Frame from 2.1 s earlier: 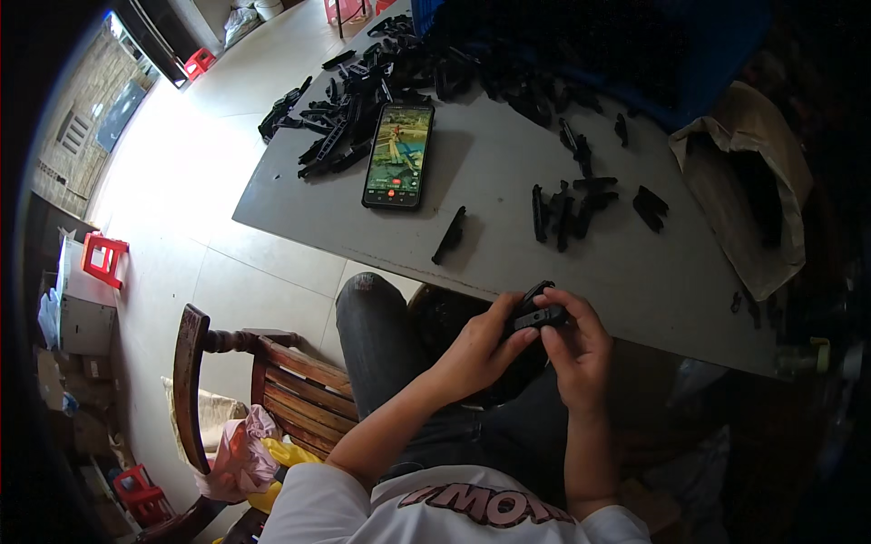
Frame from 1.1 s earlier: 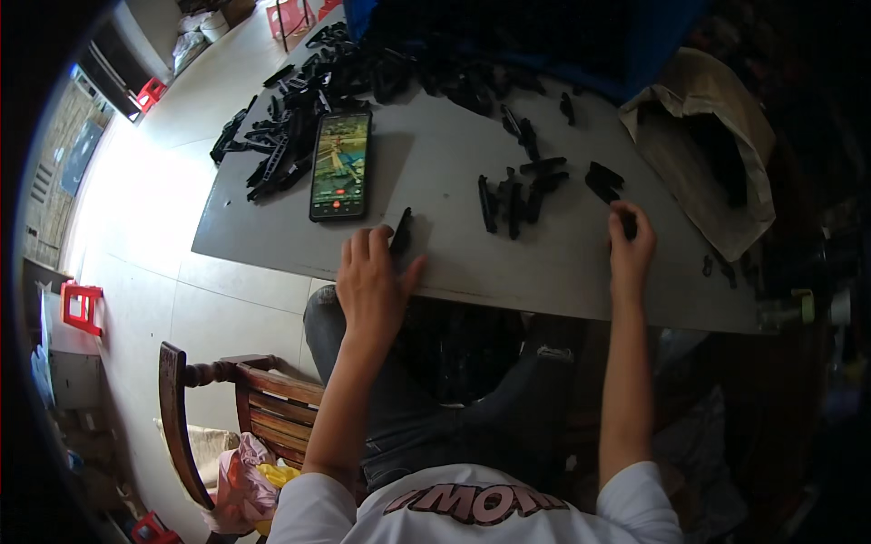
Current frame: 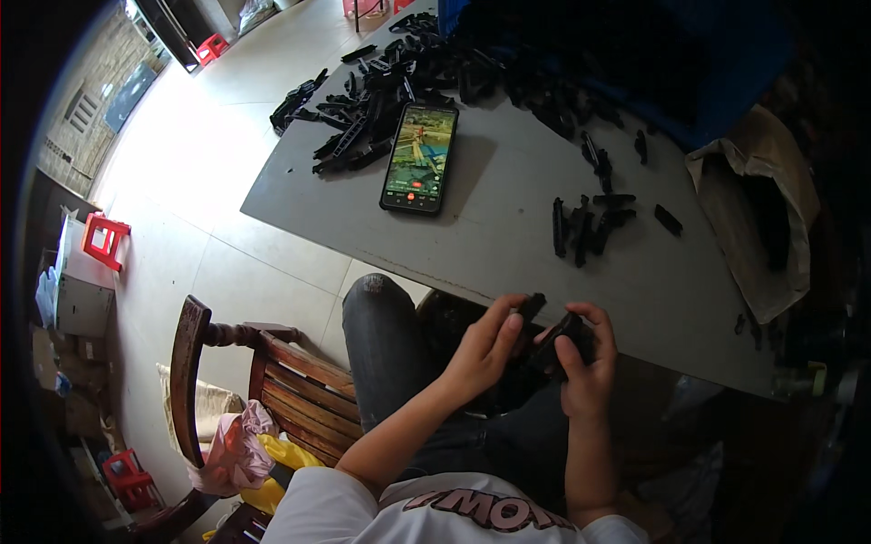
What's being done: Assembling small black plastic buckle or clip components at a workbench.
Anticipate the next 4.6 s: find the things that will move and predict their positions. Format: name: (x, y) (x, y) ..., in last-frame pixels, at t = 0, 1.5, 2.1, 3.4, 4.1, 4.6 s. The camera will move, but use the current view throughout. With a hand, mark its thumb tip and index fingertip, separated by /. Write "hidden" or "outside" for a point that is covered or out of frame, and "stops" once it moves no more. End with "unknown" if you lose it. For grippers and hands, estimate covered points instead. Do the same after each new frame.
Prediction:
long black plastic clip: (558, 227) (558, 227) (517, 254) (527, 370) hidden hidden
flat black plastic piece: (667, 219) (667, 219) (656, 248) (549, 377) hidden hidden
left hand: (521, 322)/(524, 304) (533, 278)/(549, 266) (514, 264)/(511, 238) (521, 385)/(529, 352) (502, 366)/(516, 343) (575, 246)/(575, 209)
right hand: (556, 341)/(567, 308) (681, 268)/(683, 258) (646, 254)/(652, 239) (528, 377)/(536, 351) (616, 296)/(614, 283) (675, 198)/(680, 187)

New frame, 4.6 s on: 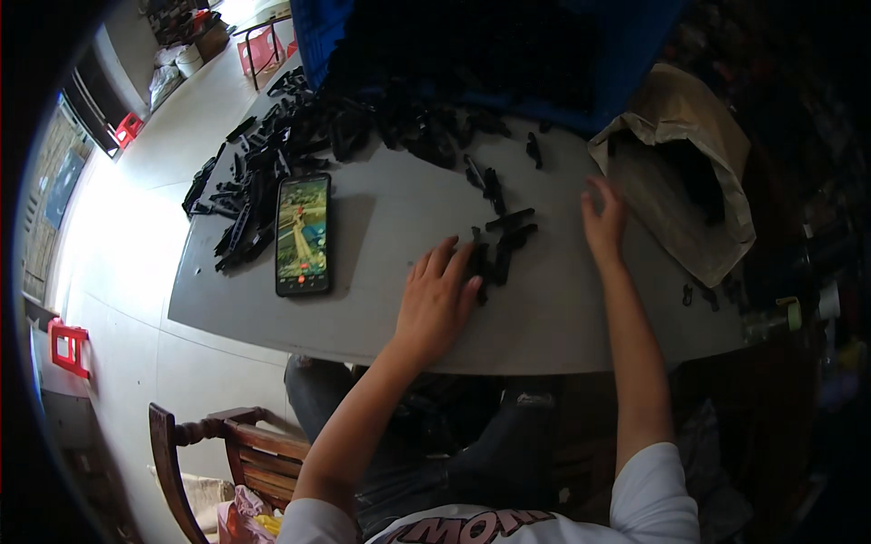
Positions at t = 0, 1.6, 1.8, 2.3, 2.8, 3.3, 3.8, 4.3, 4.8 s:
long black plastic clip: (480, 265) hidden hidden hidden hidden hidden (427, 333) (437, 366) (470, 384)
handful of black plastic pieces: hidden hidden (627, 149) (637, 187) (629, 211) (553, 237) (563, 232) stops
left hand: (476, 281)/(468, 244) (477, 292)/(472, 249) (478, 284)/(476, 246) (483, 281)/(484, 246) (479, 286)/(479, 257) (446, 319)/(450, 296) (409, 324)/(427, 314) (440, 379)/(438, 357) (483, 405)/(465, 367)
right hand: (585, 192)/(589, 178) (600, 144)/(608, 140) (618, 149)/(625, 139) (627, 188)/(638, 173) (618, 214)/(634, 199) (541, 242)/(552, 216) (572, 273)/(579, 264) (576, 285)/(583, 265) (486, 384)/(489, 381)

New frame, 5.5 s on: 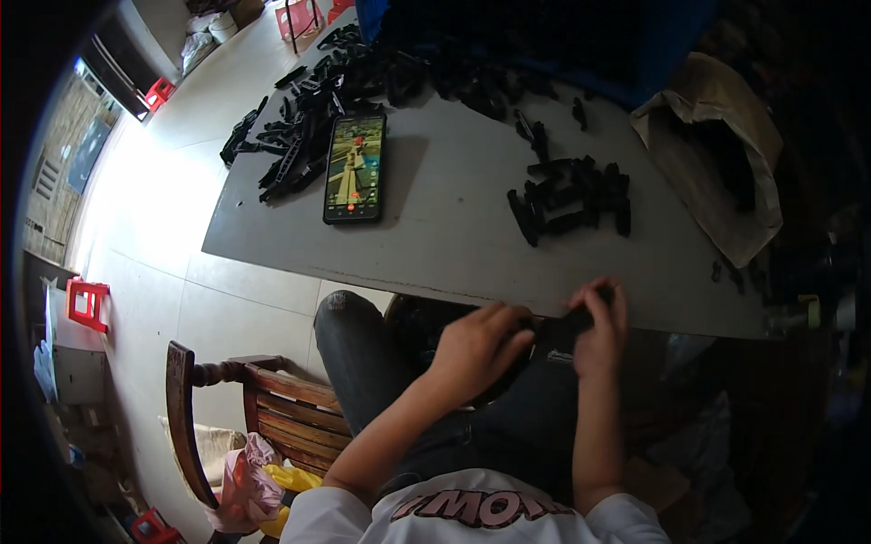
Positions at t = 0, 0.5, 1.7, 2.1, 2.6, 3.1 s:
long black plastic clip: (523, 218) (502, 210) (541, 307) hidden hidden hidden
left hand: (521, 331)/(526, 305) (507, 245)/(504, 223) (528, 342)/(531, 299) (523, 270)/(532, 240) (525, 225)/(515, 203) (487, 223)/(484, 202)
right hand: (584, 293)/(586, 280) (575, 247)/(578, 229) (540, 321)/(541, 289) (599, 256)/(601, 252) (561, 206)/(558, 192) (548, 231)/(549, 213)

